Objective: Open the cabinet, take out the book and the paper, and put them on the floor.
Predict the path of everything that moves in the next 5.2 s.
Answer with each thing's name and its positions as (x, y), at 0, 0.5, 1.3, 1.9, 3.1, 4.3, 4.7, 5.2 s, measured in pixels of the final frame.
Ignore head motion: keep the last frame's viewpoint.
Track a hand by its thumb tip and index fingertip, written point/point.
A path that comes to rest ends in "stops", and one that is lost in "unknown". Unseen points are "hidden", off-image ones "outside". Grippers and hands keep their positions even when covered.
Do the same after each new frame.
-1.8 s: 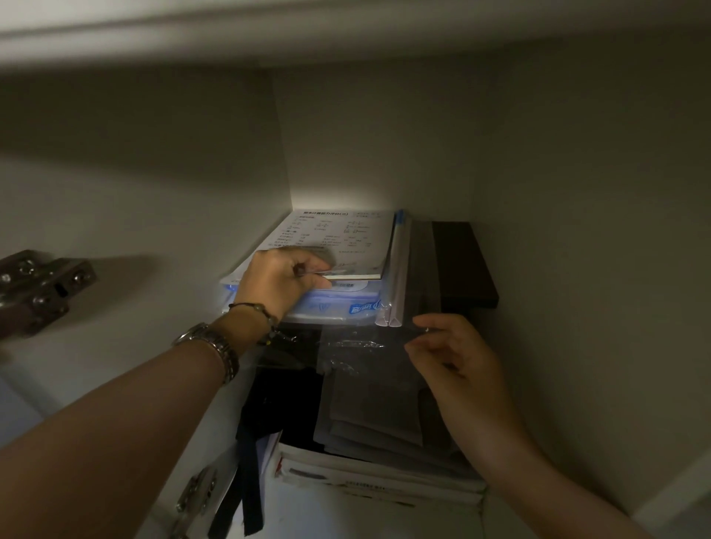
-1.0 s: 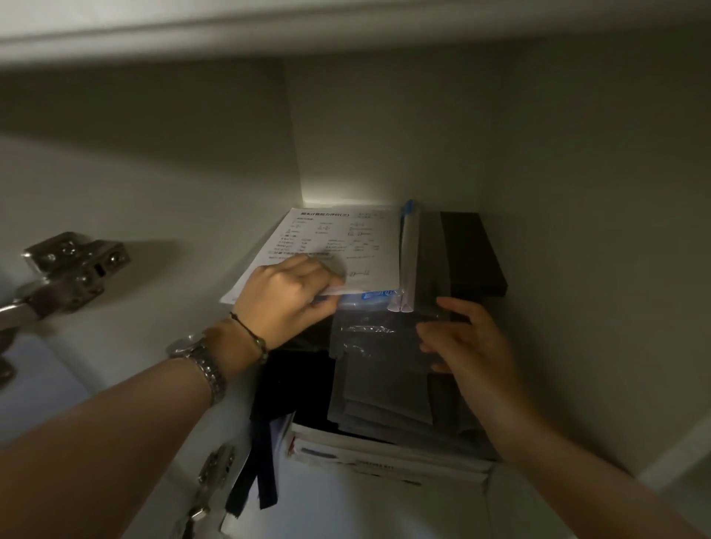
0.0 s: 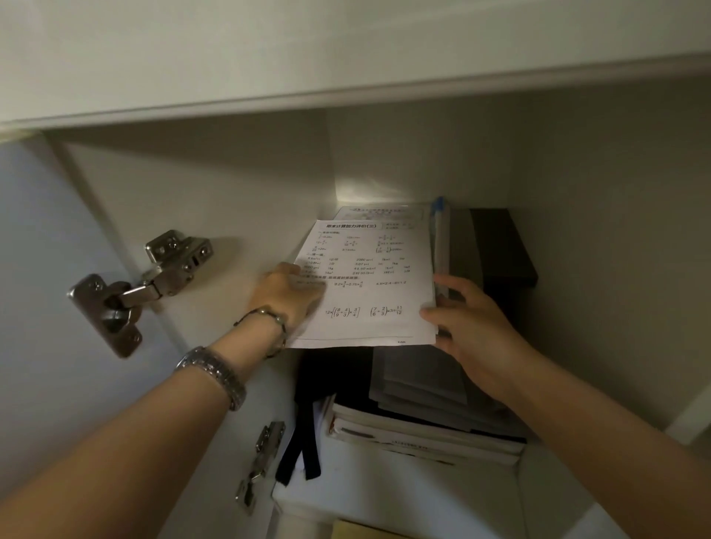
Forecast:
white math worksheets: (364, 276) (370, 296) (379, 354) (420, 529) outside outside outside outside
left hand: (324, 281)/(303, 265) (332, 343)/(308, 307) (343, 386)/(303, 334) outside/(309, 496) outside outside outside outside
right hand: (419, 314)/(425, 272) (437, 349)/(425, 304) (446, 369)/(445, 319) outside/(540, 474) outside outside outside outside

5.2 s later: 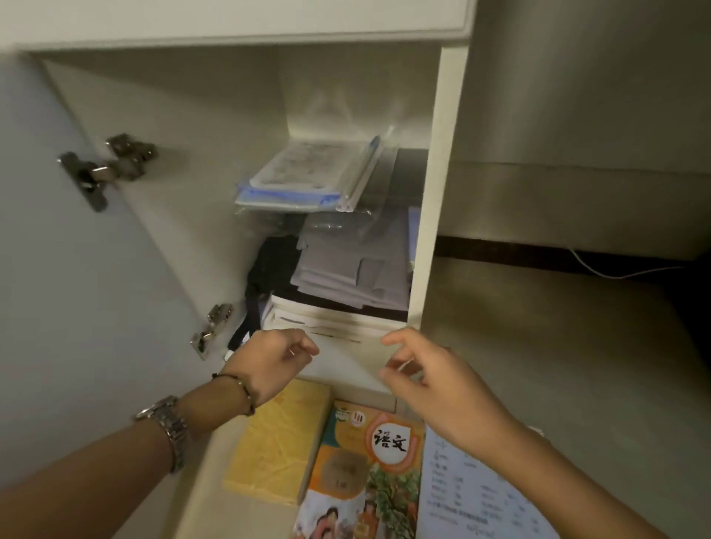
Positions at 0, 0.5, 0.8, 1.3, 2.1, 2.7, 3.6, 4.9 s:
clear plastic document folders: (313, 173) (313, 173) (313, 173) (313, 173) (313, 173) (303, 175) (307, 185) (314, 219)
left hand: (309, 352)/(321, 352) (296, 289)/(306, 285) (292, 262)/(305, 253) (285, 223)/(295, 217) (275, 214)/(284, 199) (263, 220)/(266, 200) (262, 216)/(268, 205) (263, 244)/(256, 201)
right hand: (377, 364)/(374, 338) (328, 270)/(326, 251) (332, 254)/(328, 234) (340, 223)/(345, 198) (327, 200)/(358, 174) (339, 208)/(352, 183) (340, 207)/(362, 180) (355, 234)/(394, 206)

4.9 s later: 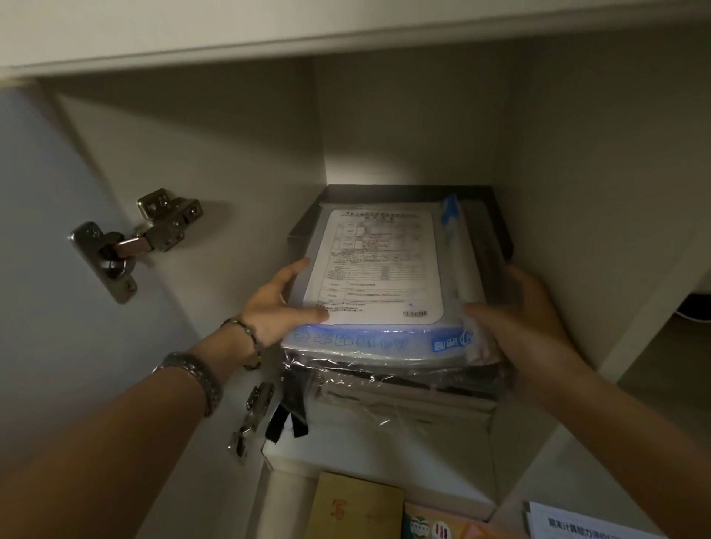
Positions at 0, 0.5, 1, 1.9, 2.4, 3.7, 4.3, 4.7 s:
clear plastic document folders: (383, 278) (382, 296) (381, 338) outside outside outside outside outside
left hand: (326, 315)/(311, 259) (319, 291)/(308, 266) (318, 317)/(313, 280) outside/(312, 537) outside outside outside outside
right hand: (454, 303)/(495, 262) (447, 291)/(492, 253) (441, 338)/(474, 268) outside/(536, 508) outside outside outside outside

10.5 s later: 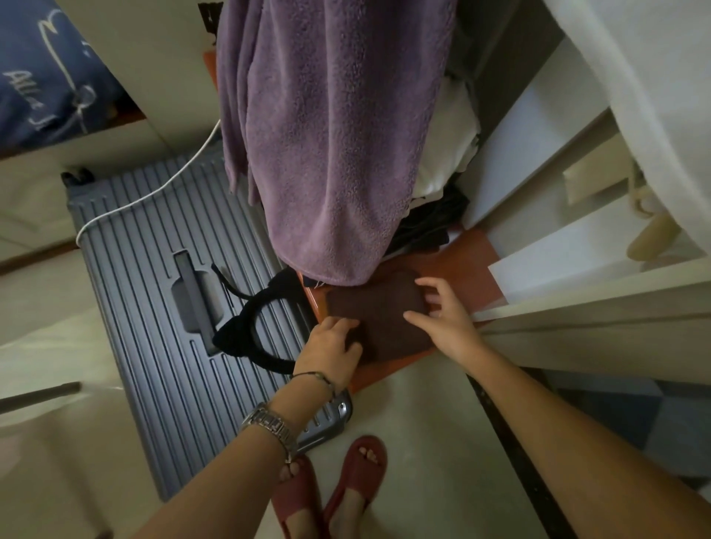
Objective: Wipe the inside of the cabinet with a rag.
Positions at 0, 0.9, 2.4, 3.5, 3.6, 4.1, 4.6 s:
brown rag: (380, 317) (411, 344) hidden hidden hidden hidden hidden
left hand: (357, 337)/(357, 314) (349, 364)/(354, 353) unknown
right hand: (405, 314)/(413, 280) (404, 358)/(414, 320) unknown

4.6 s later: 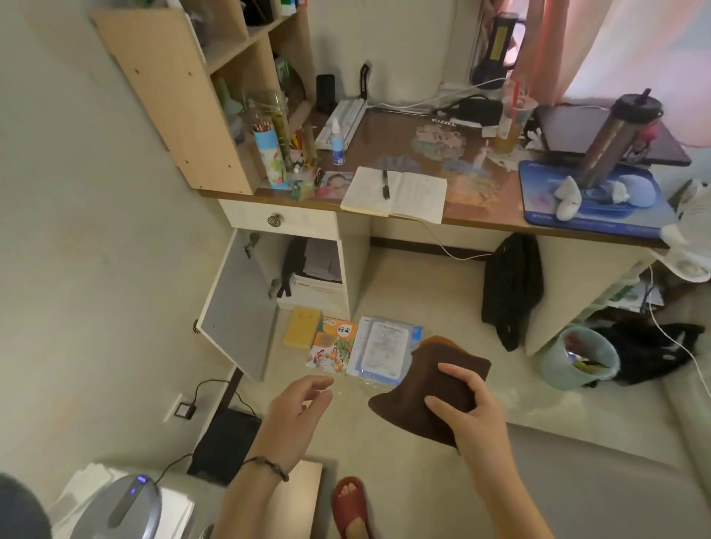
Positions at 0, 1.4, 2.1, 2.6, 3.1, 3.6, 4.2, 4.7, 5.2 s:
brown rag: (430, 391) (361, 230) (313, 239) (322, 278) (318, 298) (310, 293) (308, 275) (313, 253) (328, 237)
left hand: (329, 388)/(337, 377) (303, 231)/(307, 229) (272, 240)/(278, 239) (298, 278)/(302, 276) (303, 285)/(306, 281) (299, 287)/(301, 283) (301, 276)/(295, 263) (303, 254)/(303, 243) (315, 237)/(316, 226)
right hand: (427, 398)/(437, 366) (359, 236)/(362, 218) (312, 246)/(316, 229) (322, 282)/(324, 269) (319, 301)/(320, 290) (312, 296)/(312, 282) (310, 279)/(310, 265) (320, 257)/(321, 244) (338, 239)/(339, 229)

